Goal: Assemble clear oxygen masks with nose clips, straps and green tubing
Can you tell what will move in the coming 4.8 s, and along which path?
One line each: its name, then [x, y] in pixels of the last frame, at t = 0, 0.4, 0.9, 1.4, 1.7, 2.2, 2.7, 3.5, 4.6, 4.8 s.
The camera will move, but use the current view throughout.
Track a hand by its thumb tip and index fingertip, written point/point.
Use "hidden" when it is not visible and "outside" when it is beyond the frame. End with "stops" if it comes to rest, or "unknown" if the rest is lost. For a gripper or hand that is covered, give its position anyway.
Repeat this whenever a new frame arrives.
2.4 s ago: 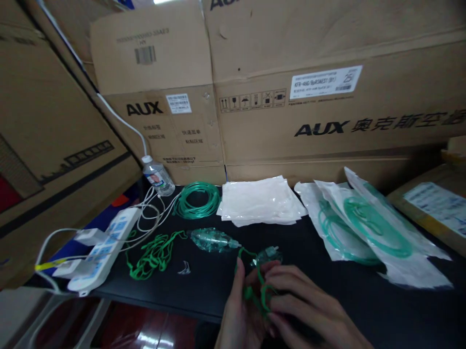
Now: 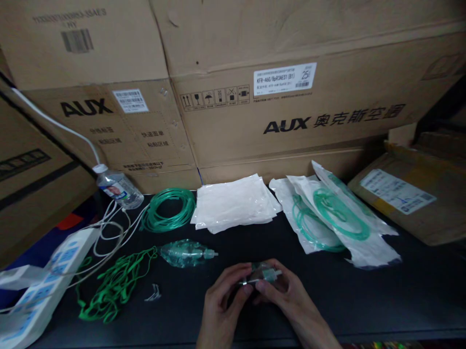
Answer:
clear green oxygen mask: [261, 274] [270, 271] [270, 292] [272, 296] [273, 295] [274, 290] [271, 293] [268, 292] [260, 293] [259, 295]
metal nose clip: [245, 280] [259, 272] [255, 286] [256, 289] [254, 287] [258, 280] [254, 281] [253, 281] [249, 281] [249, 280]
left hand: [250, 284]/[254, 275] [254, 284]/[256, 278] [251, 288]/[255, 285] [250, 293]/[255, 296] [249, 291]/[254, 292] [245, 282]/[249, 278] [248, 289]/[252, 289] [248, 286]/[251, 291] stops
right hand: [257, 282]/[256, 277] [269, 277]/[268, 264] [259, 295]/[252, 279] [265, 298]/[253, 298] [262, 296]/[257, 303] [262, 285]/[257, 296] [259, 290]/[255, 301] [259, 289]/[247, 280] [254, 288]/[244, 285] [253, 289]/[243, 284]

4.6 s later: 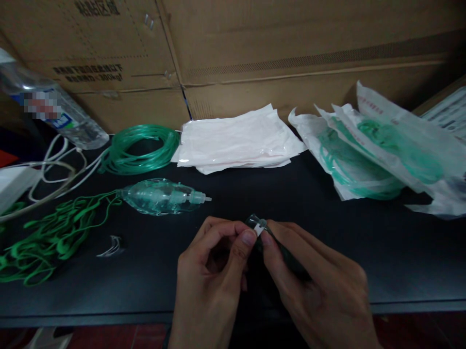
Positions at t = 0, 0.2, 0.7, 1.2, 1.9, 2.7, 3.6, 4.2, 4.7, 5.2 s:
clear green oxygen mask: [280, 248] [279, 251] [265, 241] [258, 232] [289, 235] [292, 254] [292, 244] [285, 224] stops
metal nose clip: [258, 230] [259, 228] [258, 231] [253, 224] [260, 220] [260, 246] [244, 245] [246, 269] [209, 278] [184, 285]
left hand: [251, 230]/[258, 244] [253, 229]/[257, 246] [253, 229]/[255, 253] [251, 223]/[254, 237] [248, 220]/[247, 232] [261, 254]/[265, 232] [246, 262]/[250, 224] [249, 279]/[258, 256] [238, 281]/[255, 264] [161, 302]/[179, 302]
right hand: [267, 241]/[250, 235] [265, 242]/[248, 234] [268, 244]/[250, 233] [265, 242]/[251, 223] [273, 221]/[258, 219] [277, 265]/[265, 246] [277, 248]/[269, 222] unknown

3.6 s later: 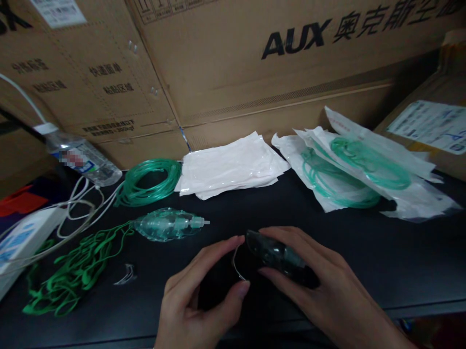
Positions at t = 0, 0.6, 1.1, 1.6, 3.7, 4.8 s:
clear green oxygen mask: [280, 258] [274, 240] [274, 240] [274, 240] [266, 238] [272, 225]
metal nose clip: [235, 262] [234, 281] [209, 294] [190, 304] hidden hidden
left hand: [240, 277]/[237, 244] [239, 291]/[239, 269] [233, 295]/[239, 277] [171, 321]/[186, 320] [252, 245]/[242, 226] [267, 234]/[255, 210]

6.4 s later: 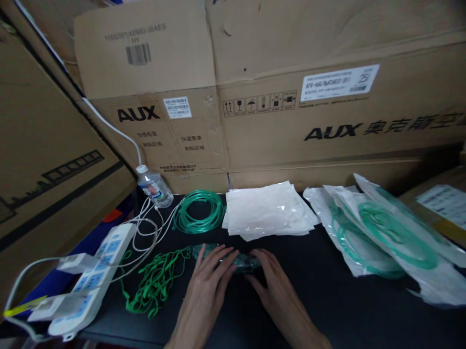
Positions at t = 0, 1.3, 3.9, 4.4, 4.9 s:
white and clear plastic pouch: [406, 225] [406, 225] [403, 218] [398, 226] [311, 235]
coiled green tubing: hidden hidden [417, 216] [439, 227] [324, 223]
left hand: [231, 269]/[240, 254] [219, 265]/[229, 249] unknown
right hand: [251, 275]/[246, 254] [253, 270]/[245, 251] [444, 247]/[443, 229] outside/[465, 242] unknown

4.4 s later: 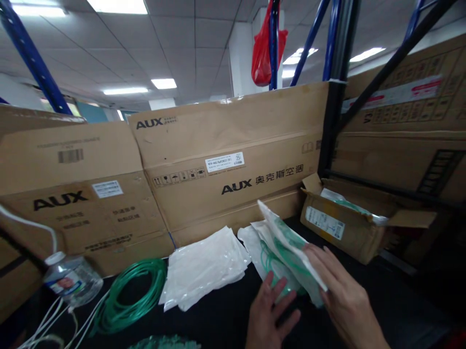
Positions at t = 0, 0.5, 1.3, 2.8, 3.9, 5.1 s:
white and clear plastic pouch: [291, 247] [242, 281] [224, 276] [211, 266] [192, 259] [210, 263]
coiled green tubing: [293, 244] [235, 265] [227, 269] [223, 273] [275, 328] [268, 336]
clear oxygen mask with green strap: hidden [217, 248] [213, 251] [216, 259] [260, 315] [251, 328]
left hand: [262, 281]/[274, 272] [212, 267]/[222, 256] [189, 279]/[201, 261] [178, 272]/[196, 252] [211, 228]/[202, 233] [241, 331]/[238, 318]

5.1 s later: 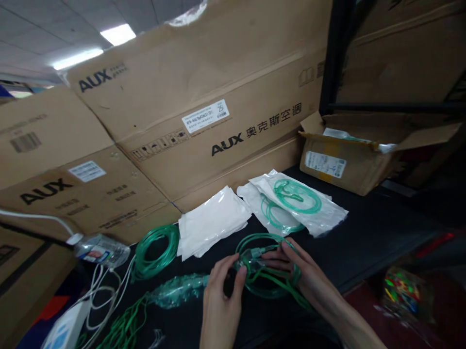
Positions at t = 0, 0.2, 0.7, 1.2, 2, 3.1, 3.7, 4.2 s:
coiled green tubing: [266, 265] [252, 271] [253, 266] [255, 267] [251, 264] [252, 259] [271, 223] [230, 269]
clear oxygen mask with green strap: [251, 262] [245, 281] [251, 283] [257, 280] [254, 283] [236, 314] [232, 305] hidden
left hand: [241, 265]/[240, 256] [249, 275]/[248, 267] [250, 277]/[253, 275] [256, 269]/[262, 266] [255, 268]/[257, 266] [224, 294]/[224, 295] [229, 280]/[207, 253] [209, 280]/[217, 294]
right hand: [280, 243]/[278, 250] [262, 246]/[262, 256] [255, 241]/[262, 255] [253, 258]/[255, 261] [254, 250]/[255, 259] [257, 241]/[259, 251] [271, 219]/[264, 216] [217, 280]/[225, 281]

